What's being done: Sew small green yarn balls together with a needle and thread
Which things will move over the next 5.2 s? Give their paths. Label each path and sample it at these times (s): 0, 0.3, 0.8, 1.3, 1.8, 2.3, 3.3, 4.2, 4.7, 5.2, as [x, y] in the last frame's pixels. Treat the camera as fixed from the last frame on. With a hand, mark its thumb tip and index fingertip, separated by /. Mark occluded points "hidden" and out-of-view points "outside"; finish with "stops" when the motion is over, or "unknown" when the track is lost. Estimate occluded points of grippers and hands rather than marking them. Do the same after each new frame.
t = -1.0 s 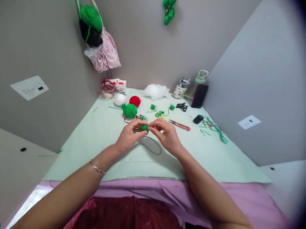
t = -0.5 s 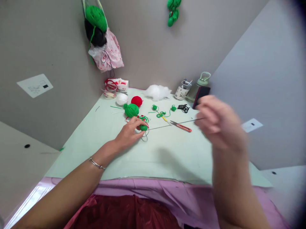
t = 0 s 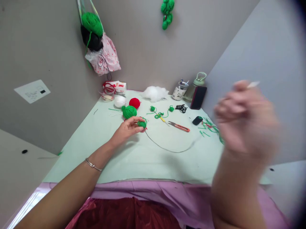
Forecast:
needle with dark thread: [252, 85] [148, 122] [146, 126] [146, 128] [146, 125] [145, 127] [144, 127] [143, 129] [156, 122] [152, 125]
left hand: [144, 128]/[144, 122] [139, 122]/[140, 116] [144, 126]/[141, 122] [146, 128]/[143, 124] [141, 122]/[139, 120] [143, 125]/[134, 122] [141, 124]/[141, 121] [142, 129]/[145, 126] [139, 123]/[142, 118] [141, 124]/[143, 120]
right hand: [228, 99]/[233, 94] [153, 119]/[149, 124] [148, 128]/[147, 129] [149, 130]/[147, 131] [151, 121]/[148, 124] [148, 123]/[145, 128] [147, 125]/[145, 130] [143, 128]/[141, 133] [157, 120]/[152, 119] [153, 125]/[153, 127]

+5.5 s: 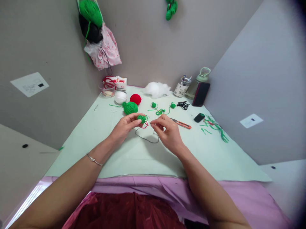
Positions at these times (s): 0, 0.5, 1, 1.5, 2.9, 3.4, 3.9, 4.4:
small green yarn ball: [142, 119] [142, 119] [142, 120] [143, 121] [145, 124] [144, 122] [144, 123] [145, 125]
needle with dark thread: [151, 124] [151, 124] [149, 124] [148, 124] [201, 107] [153, 122] [153, 123] [150, 125]
left hand: [143, 120]/[145, 116] [142, 120]/[145, 116] [142, 120]/[145, 117] [145, 122]/[144, 119] [146, 125]/[148, 121] [145, 124]/[148, 119] [146, 125]/[149, 120] [147, 128]/[148, 121]
right hand: [153, 125]/[150, 126] [153, 125]/[150, 127] [152, 125]/[149, 127] [147, 125]/[149, 126] [206, 91]/[188, 100] [156, 122]/[152, 124] [155, 123]/[152, 126] [153, 125]/[150, 127]

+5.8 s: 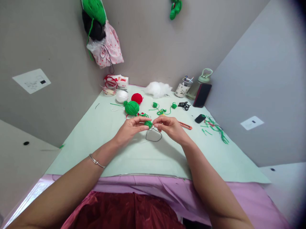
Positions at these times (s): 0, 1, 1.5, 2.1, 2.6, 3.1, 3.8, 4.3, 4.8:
needle with dark thread: [153, 126] [149, 124] [182, 124] [173, 120] [154, 124] [154, 125] [155, 126] [154, 127] [153, 128]
right hand: [153, 126]/[153, 126] [151, 124]/[148, 124] [201, 113]/[190, 114] [186, 111]/[183, 109] [158, 124]/[153, 126] [158, 125]/[154, 128] [156, 126]/[155, 128] [157, 128]/[153, 126] [154, 129]/[154, 128]

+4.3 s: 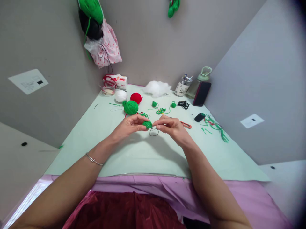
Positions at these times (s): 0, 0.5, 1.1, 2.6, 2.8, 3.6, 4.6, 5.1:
small green yarn ball: [147, 125] [147, 125] [148, 125] [143, 120] [143, 119] [143, 120] [145, 121] [148, 127]
needle with dark thread: [153, 126] [151, 127] [152, 128] hidden [193, 117] [151, 123] [148, 124] [151, 123]

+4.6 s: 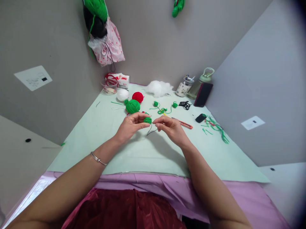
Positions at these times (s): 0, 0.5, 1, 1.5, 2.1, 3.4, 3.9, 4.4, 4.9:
small green yarn ball: [148, 120] [150, 127] [153, 131] [148, 131] [146, 127] [150, 129] [151, 129] [150, 129] [148, 126]
needle with dark thread: [153, 123] [155, 122] [158, 123] [194, 119] [160, 127] [160, 126] [168, 126] [157, 131] [157, 131]
orange thread snips: [184, 123] [184, 123] [184, 123] [184, 123] [184, 123] [184, 123] [184, 120] [183, 119] [162, 126]
left hand: [152, 126]/[150, 119] [153, 126]/[153, 125] [157, 131]/[155, 135] [152, 124]/[152, 132] [149, 120]/[150, 125] [153, 128]/[152, 127] [152, 125]/[157, 127] [153, 130]/[155, 124] [151, 130]/[154, 119]
right hand: [154, 124]/[154, 126] [155, 122]/[153, 122] [159, 119]/[160, 121] [202, 102]/[205, 114] [165, 114]/[159, 117] [159, 123]/[158, 128] [169, 119]/[164, 120] [182, 122]/[182, 119] [160, 128]/[154, 126]

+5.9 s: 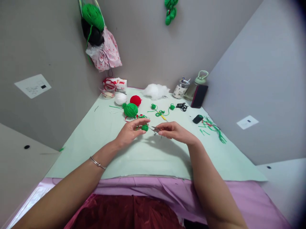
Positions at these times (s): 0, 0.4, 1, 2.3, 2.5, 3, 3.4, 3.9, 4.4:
small green yarn ball: [145, 128] [147, 129] [144, 128] [122, 121] [121, 117] [119, 118] stops
needle with dark thread: [155, 134] [155, 134] [155, 134] [143, 144] [147, 139] [166, 119] [199, 116] [168, 119] [149, 133]
orange thread snips: [158, 129] [156, 129] [154, 129] [167, 135] [167, 135] [167, 135] [167, 135] [167, 135] hidden
left hand: [147, 132]/[150, 121] [149, 133]/[152, 122] [147, 132]/[149, 119] [130, 126]/[129, 124] [129, 114]/[129, 110] [146, 131]/[146, 133] [133, 123]/[135, 127] [138, 124]/[137, 127] [148, 134]/[145, 136]
right hand: [158, 133]/[154, 133] [154, 131]/[150, 133] [155, 131]/[152, 133] [149, 145]/[149, 149] [152, 138]/[149, 140] [176, 114]/[175, 117] [214, 106]/[216, 110] [171, 116]/[171, 116] [149, 131]/[149, 134]

